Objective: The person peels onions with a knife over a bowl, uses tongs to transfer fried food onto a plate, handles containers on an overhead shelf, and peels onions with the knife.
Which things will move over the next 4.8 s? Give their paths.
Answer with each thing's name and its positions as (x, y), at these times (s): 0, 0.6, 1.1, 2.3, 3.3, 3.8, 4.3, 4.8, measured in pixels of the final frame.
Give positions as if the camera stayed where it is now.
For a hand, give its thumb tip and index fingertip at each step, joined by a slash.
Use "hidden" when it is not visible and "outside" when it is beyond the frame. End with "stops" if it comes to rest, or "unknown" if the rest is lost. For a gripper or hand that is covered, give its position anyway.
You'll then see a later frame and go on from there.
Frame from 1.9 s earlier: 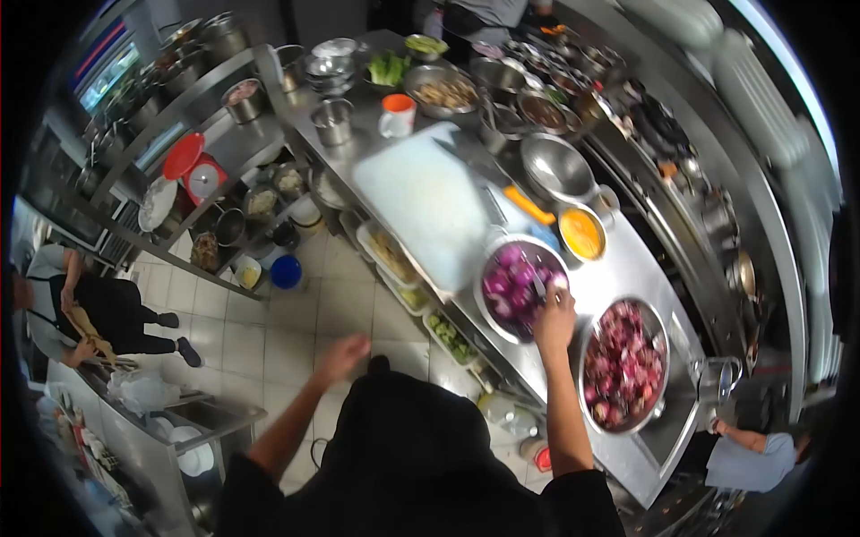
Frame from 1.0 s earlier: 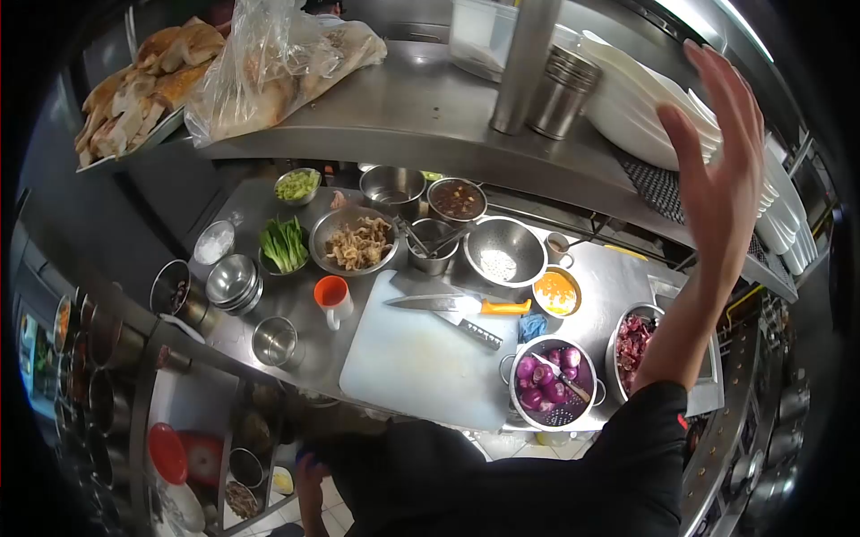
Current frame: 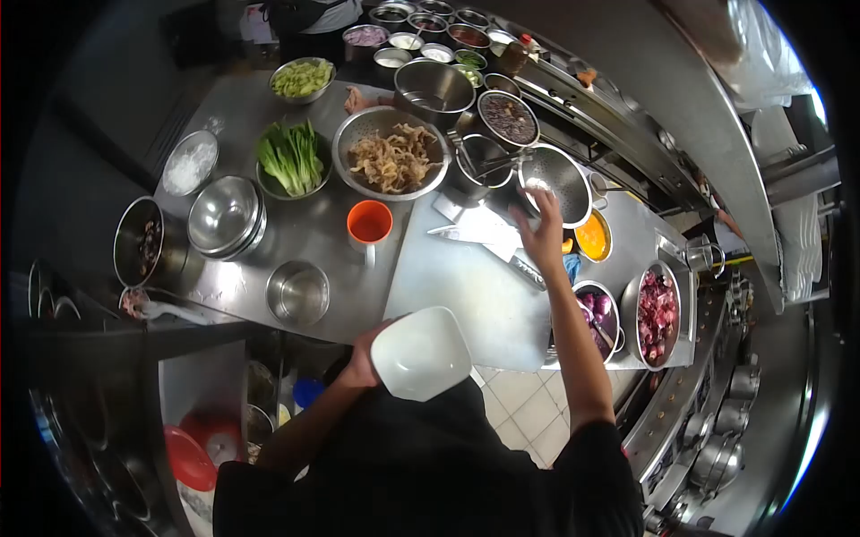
large white square bowl: (421, 353) (443, 398) (409, 371) (343, 213) (288, 261) (331, 239) (371, 190) (379, 198)
metal tongs: (500, 164) (491, 145) (485, 160) (433, 116) (423, 149) (440, 135) (475, 123) (437, 164)
pile of fried food: (392, 157) (392, 157) (392, 157) (374, 145) (382, 156) (398, 137) (404, 136) (379, 175)
left hand: (379, 324)/(411, 324) (407, 379)/(408, 359) (354, 351)/(365, 322) (320, 211)/(343, 186) (281, 268)/(303, 241) (325, 258)/(339, 230) (339, 191)/(369, 173) (338, 195)/(368, 173)
right hand: (518, 211)/(523, 191) (490, 136)/(489, 126) (502, 162)/(505, 153) (472, 128)/(467, 114) (432, 152)/(435, 144) (461, 132)/(462, 128) (522, 124)/(506, 105) (468, 160)/(448, 143)

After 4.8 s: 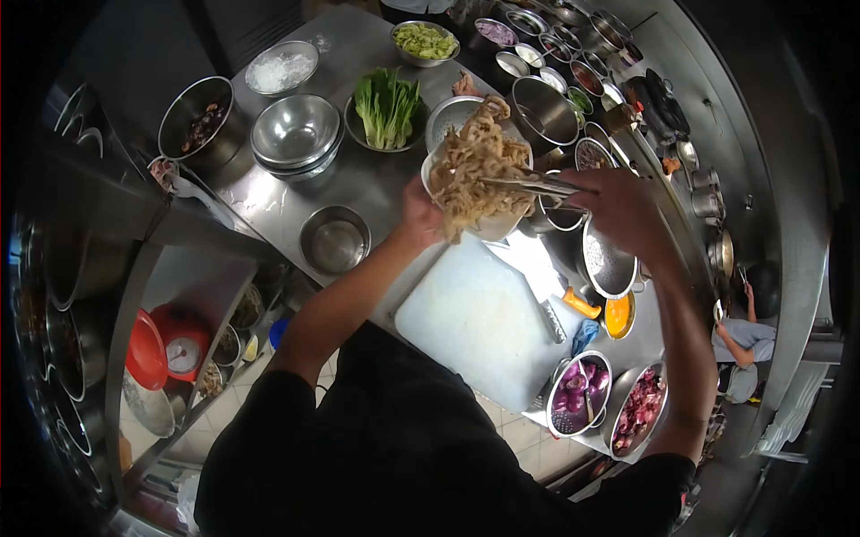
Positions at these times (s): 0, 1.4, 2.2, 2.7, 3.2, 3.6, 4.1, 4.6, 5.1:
large white square bowl: (477, 191) (350, 224) (382, 215) (443, 214) (395, 215) (398, 204) (353, 313) (281, 451) (251, 506)
metal tongs: (533, 185) (489, 148) (518, 158) (452, 197) (513, 169) (519, 148) (483, 256) (295, 372) (206, 491)
pile of fried food: (478, 168) (353, 216) (385, 206) (445, 216) (394, 208) (402, 199) (353, 292) (279, 432) (249, 494)
left hand: (427, 166)/(466, 161) (307, 230)/(325, 216) (326, 216)/(350, 206) (424, 238)/(419, 190) (364, 244)/(370, 198) (349, 196)/(370, 186) (282, 314)/(318, 280) (254, 467)/(249, 450) (259, 522)/(247, 510)
right hand: (575, 198)/(564, 173) (518, 155)/(515, 155) (546, 174)/(539, 160) (508, 201)/(494, 182) (541, 180)/(545, 183) (565, 179)/(559, 160) (559, 306)/(537, 262) (328, 392)/(321, 356) (218, 479)/(222, 478)

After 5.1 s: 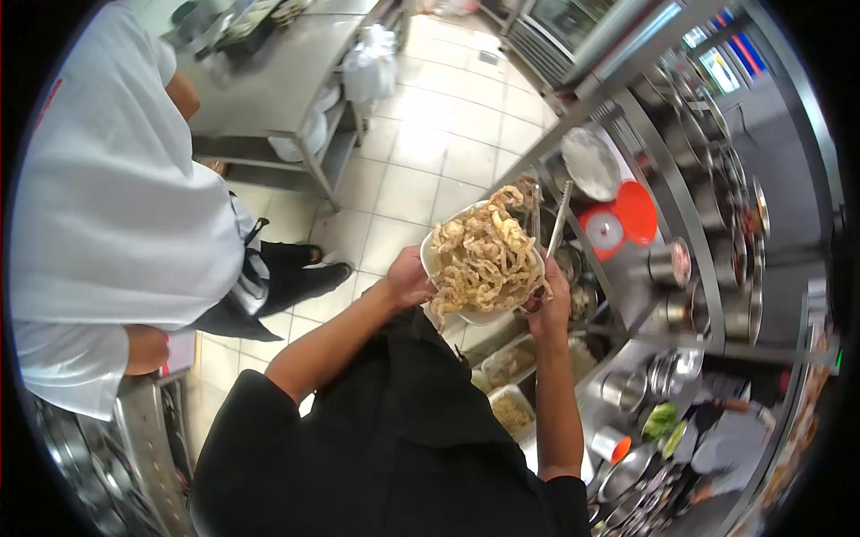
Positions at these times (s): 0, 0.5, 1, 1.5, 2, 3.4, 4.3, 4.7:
large white square bowl: (484, 262) (253, 100) (193, 9) hidden hidden hidden hidden (630, 421)
metal tongs: (550, 235) (404, 124) (419, 114) (531, 328) (584, 518) (567, 521) stops
pile of fried food: (485, 255) (253, 98) (193, 8) hidden hidden hidden hidden (628, 422)
left hand: (440, 240)/(471, 241) (281, 162)/(310, 161) (253, 113)/(269, 106) (285, 73)/(283, 64) (435, 208)/(446, 208) (495, 406)/(498, 404) (495, 388)/(501, 382) (505, 363)/(506, 359)
right hand: (551, 260)/(536, 252) (394, 129)/(385, 133) (404, 107)/(400, 115) (536, 344)/(525, 342) (580, 531)/(580, 531) unknown

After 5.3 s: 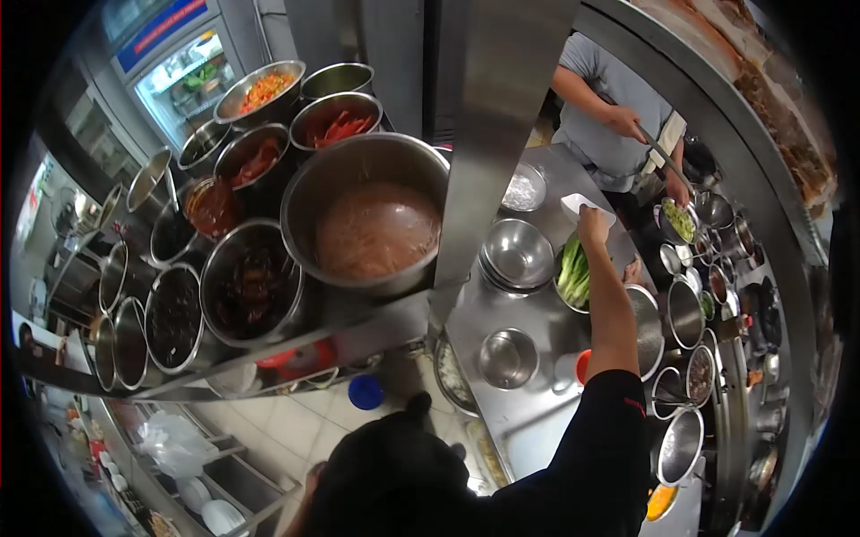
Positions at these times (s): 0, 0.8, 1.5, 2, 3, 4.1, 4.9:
small steel bowl of orange sauce: (660, 501) (660, 501) (660, 501) (657, 506) (668, 295) (624, 257) (624, 257)
left hand: (326, 467)/(327, 463) (403, 405)/(407, 401) (405, 471)/(414, 466) (388, 504)/(393, 499) (354, 441)/(360, 433) (429, 398)/(429, 400) (402, 478)/(404, 473)

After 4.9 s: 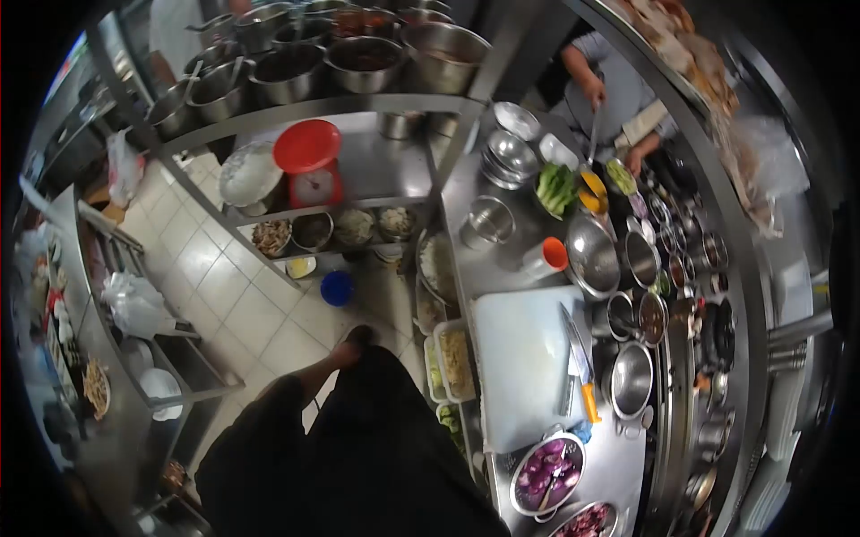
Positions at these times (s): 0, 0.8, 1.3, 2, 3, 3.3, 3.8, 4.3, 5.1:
small dark-handled paring knife: (552, 483) (552, 483) (552, 483) (552, 483) (552, 483) (552, 483) (556, 489) (523, 464) hidden
left hand: (358, 355)/(360, 352) (242, 334)/(245, 329) (268, 314)/(273, 309) (262, 325)/(267, 322) (268, 279)/(273, 278) (311, 323)/(315, 323) (405, 424)/(419, 418) (406, 479)/(424, 458) unknown

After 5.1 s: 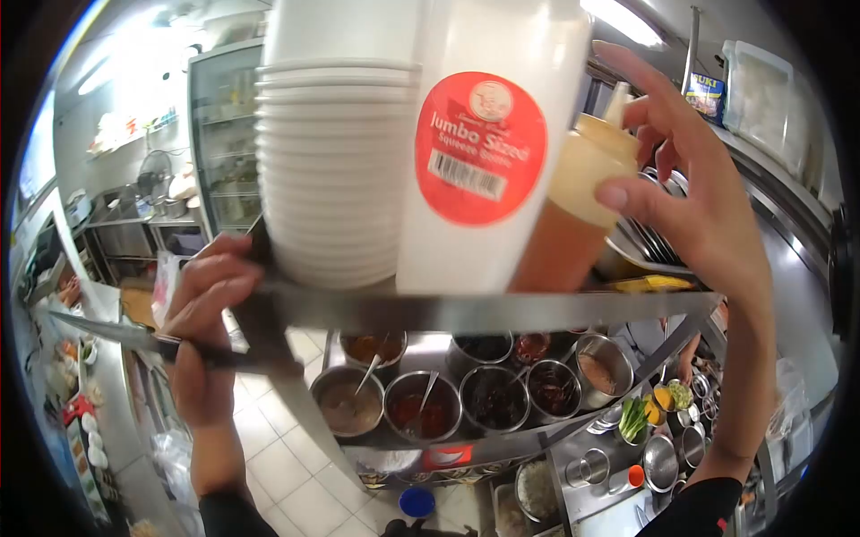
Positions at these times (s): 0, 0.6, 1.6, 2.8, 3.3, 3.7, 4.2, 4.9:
small dark-handled paring knife: (161, 344) (224, 367) (207, 322) hidden hidden hidden hidden hidden
left hand: (181, 363)/(242, 279) (232, 339)/(262, 283) (230, 413)/(247, 353) unknown
right hand: (613, 194)/(625, 68) (571, 187)/(602, 125) (511, 497)/(508, 493) unknown

